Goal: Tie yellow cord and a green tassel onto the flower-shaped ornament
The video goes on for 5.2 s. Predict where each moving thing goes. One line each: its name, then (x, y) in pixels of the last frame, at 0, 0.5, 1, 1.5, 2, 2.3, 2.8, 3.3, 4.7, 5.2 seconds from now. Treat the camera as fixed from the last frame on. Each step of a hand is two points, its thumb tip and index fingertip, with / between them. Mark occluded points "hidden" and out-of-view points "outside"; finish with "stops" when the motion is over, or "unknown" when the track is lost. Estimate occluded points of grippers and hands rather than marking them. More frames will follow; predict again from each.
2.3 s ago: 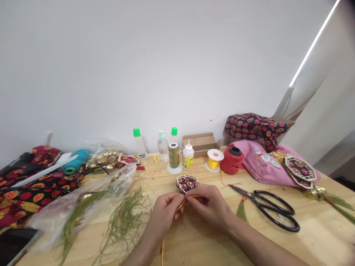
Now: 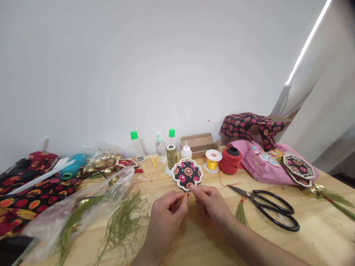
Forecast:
flower-shaped patterned ornament: (187, 174) (188, 174) (189, 173) (188, 173) (187, 175) (188, 175) (187, 176) (186, 182) (185, 187) (183, 185)
left hand: (188, 198)/(191, 198) (188, 196)/(190, 195) (187, 199)/(186, 196) (188, 194)/(188, 196) (189, 195)/(189, 199) (192, 198)/(190, 199) (188, 195)/(190, 196) (188, 195)/(189, 200) (191, 201)/(194, 204) (193, 202)/(198, 203)
right hand: (192, 185)/(198, 201) (193, 185)/(202, 201) (193, 184)/(200, 200) (192, 183)/(201, 199) (192, 184)/(203, 199) (192, 185)/(203, 199) (192, 184)/(202, 200) (190, 185)/(202, 201) (193, 184)/(192, 194) (193, 193)/(188, 198)

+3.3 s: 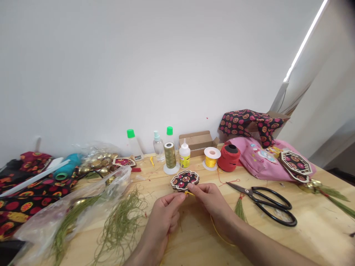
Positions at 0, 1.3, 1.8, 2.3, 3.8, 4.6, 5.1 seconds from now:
flower-shaped patterned ornament: (185, 180) (184, 185) (182, 184) (181, 182) (177, 183) (178, 185) (178, 186)
length of yellow cord: (188, 194) (189, 196) (186, 194) (183, 196) (180, 194) (192, 196) (193, 198)
left hand: (187, 194)/(187, 199) (190, 200)/(193, 202) (192, 201)/(196, 202) (187, 194)/(185, 212) (178, 192)/(176, 181) (183, 195)/(181, 185) (184, 197)/(182, 188)
right hand: (188, 183)/(201, 199) (191, 182)/(191, 192) (191, 191)/(186, 197) (189, 199)/(181, 197) (186, 193)/(183, 198) (252, 182)/(251, 199) unknown

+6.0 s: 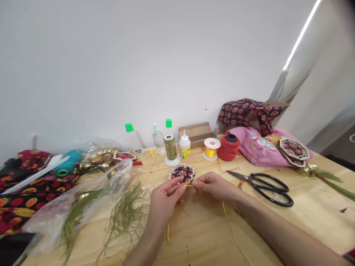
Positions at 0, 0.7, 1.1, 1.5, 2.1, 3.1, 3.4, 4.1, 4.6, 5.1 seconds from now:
flower-shaped patterned ornament: (182, 174) (186, 174) (187, 175) (187, 173) (187, 174) (187, 174) (187, 172) stops
length of yellow cord: (189, 185) (188, 187) (189, 188) (191, 184) (191, 183) (192, 184) (191, 181) stops
left hand: (188, 185)/(185, 177) (186, 186)/(185, 183) (187, 190)/(190, 189) (190, 187)/(189, 187) (191, 187)/(190, 188) (192, 187)/(191, 187) (190, 185)/(188, 183) (191, 182)/(190, 177) (191, 183)/(190, 180) (190, 183)/(189, 180)
right hand: (192, 181)/(195, 195) (191, 187)/(190, 186) (192, 184)/(190, 186) (192, 179)/(192, 182) (193, 175)/(194, 179) (192, 180)/(191, 182) (193, 176)/(192, 178) (191, 175)/(189, 177) stops

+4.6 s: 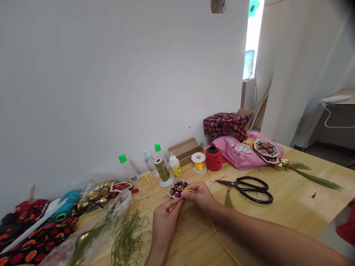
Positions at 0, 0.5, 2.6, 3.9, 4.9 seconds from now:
right hand: (181, 194)/(181, 195) (180, 195)/(180, 197) (181, 192)/(181, 194) (184, 187)/(185, 192) (182, 194)/(183, 199)

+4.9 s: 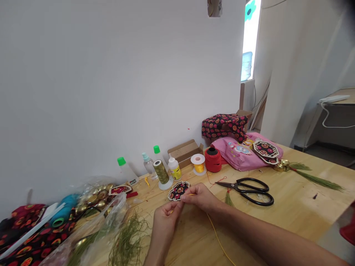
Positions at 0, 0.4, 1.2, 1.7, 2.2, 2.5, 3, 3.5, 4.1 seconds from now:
right hand: (181, 197)/(182, 202) (181, 202)/(180, 207) (183, 198)/(185, 203) (185, 197)/(185, 203) (183, 202)/(184, 208) (182, 200)/(183, 207) (182, 203)/(181, 209) (182, 197)/(182, 203) (190, 187)/(179, 183)

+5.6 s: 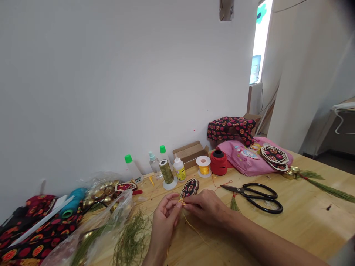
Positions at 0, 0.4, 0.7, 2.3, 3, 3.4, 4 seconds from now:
flower-shaped patterned ornament: (190, 189) (190, 190) (189, 193) (186, 197) (190, 195) stops
length of yellow cord: (183, 203) (185, 203) (184, 206) (190, 211) (192, 208) (195, 202) (195, 206)
left hand: (183, 202)/(179, 195) (187, 203)/(182, 196) (186, 203)/(180, 194) (187, 208)/(185, 200) (190, 212)/(191, 212) (190, 211)/(190, 215) (190, 210)/(192, 209)

